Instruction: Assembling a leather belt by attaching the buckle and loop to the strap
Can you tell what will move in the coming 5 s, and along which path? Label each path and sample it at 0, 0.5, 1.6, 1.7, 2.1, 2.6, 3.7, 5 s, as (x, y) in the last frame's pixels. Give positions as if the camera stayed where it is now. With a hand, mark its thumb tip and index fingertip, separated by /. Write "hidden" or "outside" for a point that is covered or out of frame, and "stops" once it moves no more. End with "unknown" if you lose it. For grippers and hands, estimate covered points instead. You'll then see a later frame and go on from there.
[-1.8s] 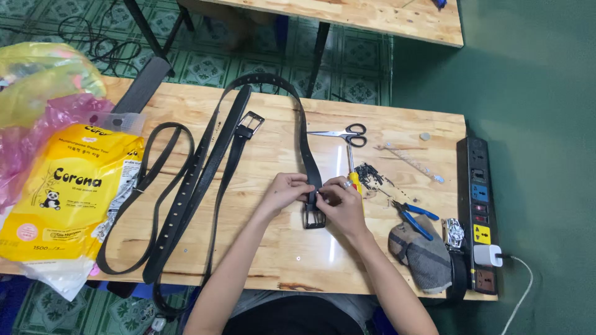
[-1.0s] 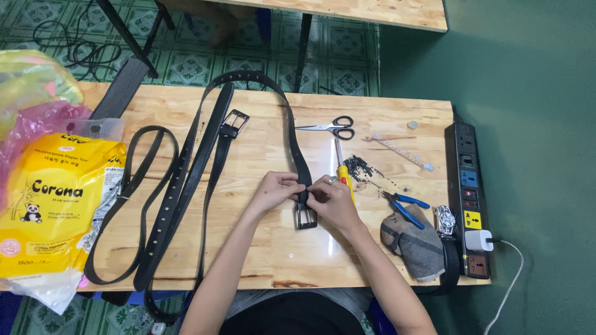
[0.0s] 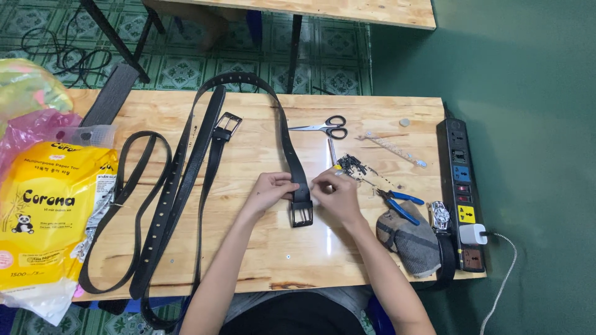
black leather belt strap with holes: (245, 77) (245, 78) (241, 80) (241, 80) (241, 83) (242, 78) (228, 84) (228, 84)
metal buckle with black leather tab and loop: (301, 210) (302, 209) (300, 194) (300, 196) (295, 191) (299, 188) (304, 187) (306, 203)
left hand: (299, 187)/(297, 179) (299, 185)/(297, 179) (295, 178)/(294, 167) (295, 178)/(294, 168) (285, 167)/(294, 167) (275, 163)/(281, 161) (302, 183)/(304, 173) (302, 200)/(300, 193)
right hand: (312, 187)/(311, 184) (357, 170)/(354, 164) (306, 190)/(303, 189) (306, 190)/(304, 186) (301, 194)/(298, 183) (306, 190)/(300, 183) (311, 190)/(305, 186) (308, 198)/(306, 196)

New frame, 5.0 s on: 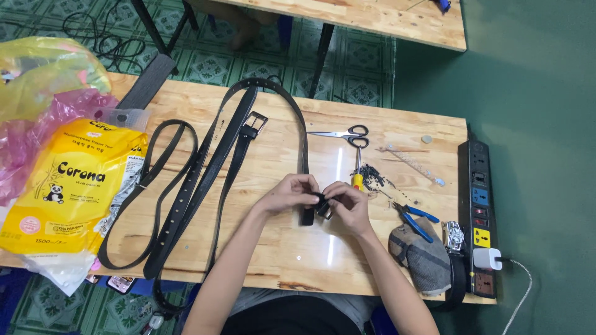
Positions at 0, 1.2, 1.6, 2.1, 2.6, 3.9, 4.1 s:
left hand: (320, 202)/(318, 195) (318, 196)/(321, 194) (318, 193)/(321, 192) stops

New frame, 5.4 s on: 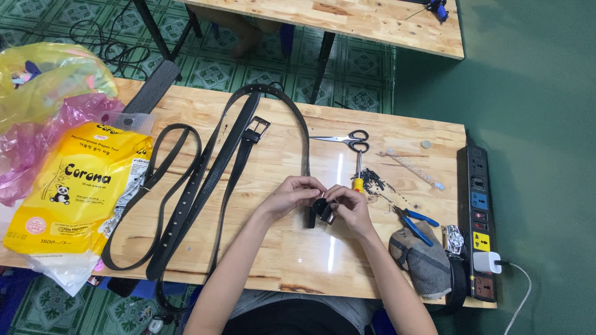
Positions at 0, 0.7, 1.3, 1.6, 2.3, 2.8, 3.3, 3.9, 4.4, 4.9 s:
metal buckle with black leather tab and loop: (323, 210) (326, 207) (325, 206) (322, 200) (320, 197) stops
left hand: (321, 191)/(326, 189) (320, 198)/(324, 190) (319, 197)/(320, 189) (318, 193)/(317, 183) (317, 193)/(313, 183) (316, 190)/(316, 183) (318, 189)/(314, 179) (320, 194)/(319, 181) stops
right hand: (328, 206)/(325, 202) (330, 202)/(326, 198) (329, 204)/(322, 197) (330, 203)/(322, 190) stops

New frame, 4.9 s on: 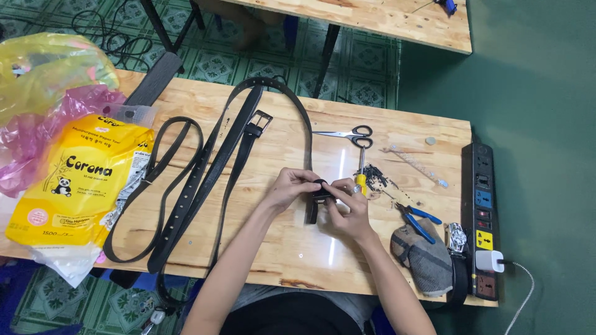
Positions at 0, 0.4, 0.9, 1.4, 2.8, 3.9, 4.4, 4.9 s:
metal buckle with black leather tab and loop: (321, 192) (320, 194) (321, 192) (324, 190) (327, 199) stops
left hand: (320, 188)/(319, 181) (319, 191)/(317, 182) (322, 188)/(321, 177) (324, 183)/(323, 172) (321, 182)/(323, 173) (327, 188)/(324, 168) (329, 191)/(328, 179) (331, 194)/(331, 182)
right hand: (329, 196)/(322, 183) (328, 198)/(323, 184) (329, 196)/(323, 183) (332, 194)/(327, 181) (330, 188)/(332, 178) (332, 189)/(333, 184) (335, 189)/(335, 187) (334, 191)/(337, 189)

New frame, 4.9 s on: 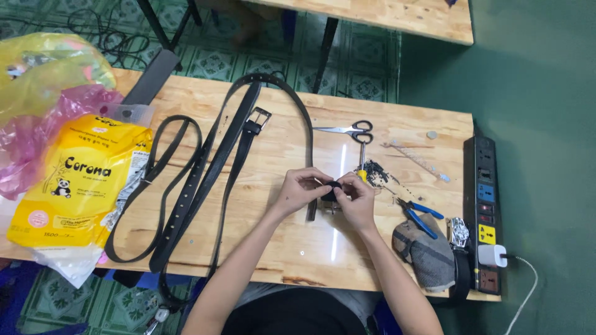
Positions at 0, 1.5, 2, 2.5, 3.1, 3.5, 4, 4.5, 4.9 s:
right hand: (335, 187)/(338, 185) (337, 186)/(340, 186) (338, 186)/(341, 186) (340, 186)/(344, 183) (344, 183)/(346, 180) stops

